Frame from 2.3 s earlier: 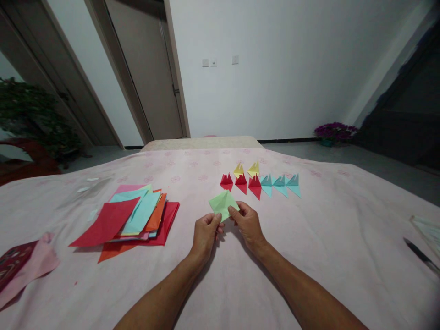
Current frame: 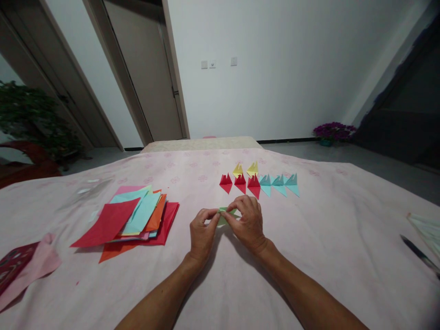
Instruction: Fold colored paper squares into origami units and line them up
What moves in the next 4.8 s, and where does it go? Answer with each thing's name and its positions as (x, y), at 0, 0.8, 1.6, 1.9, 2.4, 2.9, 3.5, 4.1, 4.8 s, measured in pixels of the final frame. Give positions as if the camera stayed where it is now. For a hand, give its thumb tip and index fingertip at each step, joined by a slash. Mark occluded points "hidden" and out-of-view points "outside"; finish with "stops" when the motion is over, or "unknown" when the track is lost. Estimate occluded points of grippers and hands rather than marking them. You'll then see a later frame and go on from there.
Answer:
light green origami paper: (224, 216) (228, 225) (228, 230) (228, 231) (228, 228) (222, 208) (215, 201) (215, 201) (217, 205)
left hand: (220, 215)/(221, 213) (223, 216)/(224, 215) (222, 217)/(224, 217) (223, 217)/(225, 218) (220, 214)/(221, 215) (208, 208)/(212, 214) (213, 207)/(212, 213) (214, 208)/(213, 213) (214, 207)/(220, 211)
right hand: (223, 211)/(228, 211) (227, 210)/(228, 214) (229, 209)/(229, 214) (228, 210)/(227, 214) (226, 213)/(226, 216) (231, 208)/(226, 211) (235, 207)/(233, 200) (228, 213)/(228, 206) (230, 220)/(220, 208)

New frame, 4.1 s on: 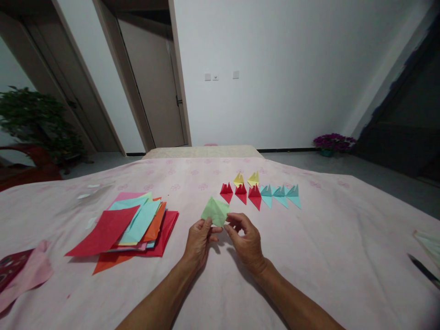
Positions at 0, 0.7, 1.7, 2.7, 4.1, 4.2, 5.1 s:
light green origami paper: (216, 212) (218, 216) (218, 217) (220, 220) (212, 217) stops
left hand: (214, 219)/(213, 224) (214, 218)/(220, 222) (214, 219)/(214, 224) (223, 228)/(227, 230) (213, 223)/(216, 228) stops
right hand: (228, 225)/(228, 218) (230, 232)/(220, 219) (233, 225)/(226, 213) (228, 227)/(227, 214) (230, 226)/(227, 222) (228, 228)/(223, 227) (235, 220)/(230, 214)

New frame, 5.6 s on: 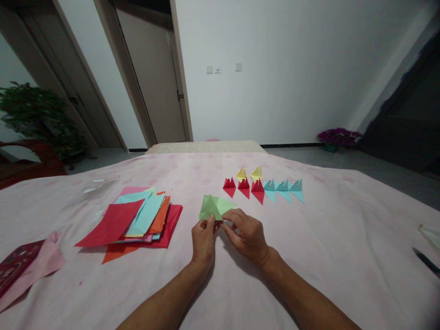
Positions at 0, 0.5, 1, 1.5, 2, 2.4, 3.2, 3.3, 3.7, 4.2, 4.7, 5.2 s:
light green origami paper: (217, 208) (221, 213) (221, 212) (221, 212) (226, 213) (224, 210) (226, 216) (225, 217) (226, 217) (231, 214) (228, 217) (216, 209)
left hand: (217, 216)/(218, 222) (212, 211)/(212, 202) (205, 210)/(211, 206) (208, 209)/(213, 204) (212, 211)/(206, 211) (208, 208)/(202, 207) (217, 219)/(214, 207) (216, 221)/(217, 209) (208, 211)/(211, 204) (227, 229)/(226, 217) (225, 221)/(223, 214) (216, 214)/(212, 211)
right hand: (226, 225)/(223, 220) (240, 226)/(231, 223) (246, 223)/(237, 220) (244, 222)/(236, 221) (242, 222)/(236, 221) (247, 222)/(240, 220) (237, 220)/(234, 198) (236, 221)/(231, 198) (238, 216)/(234, 215) (239, 211)/(237, 212) (235, 214)/(235, 214) (249, 206)/(245, 203)

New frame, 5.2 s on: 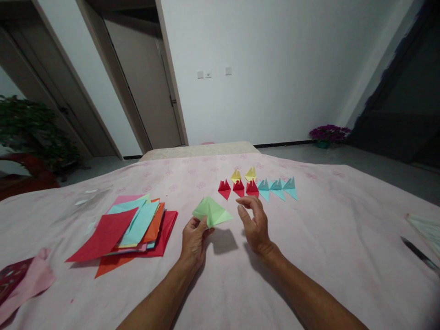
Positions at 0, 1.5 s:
left hand: (209, 217)/(206, 214) (218, 221)/(213, 211)
right hand: (241, 207)/(237, 204) (222, 218)/(224, 216)

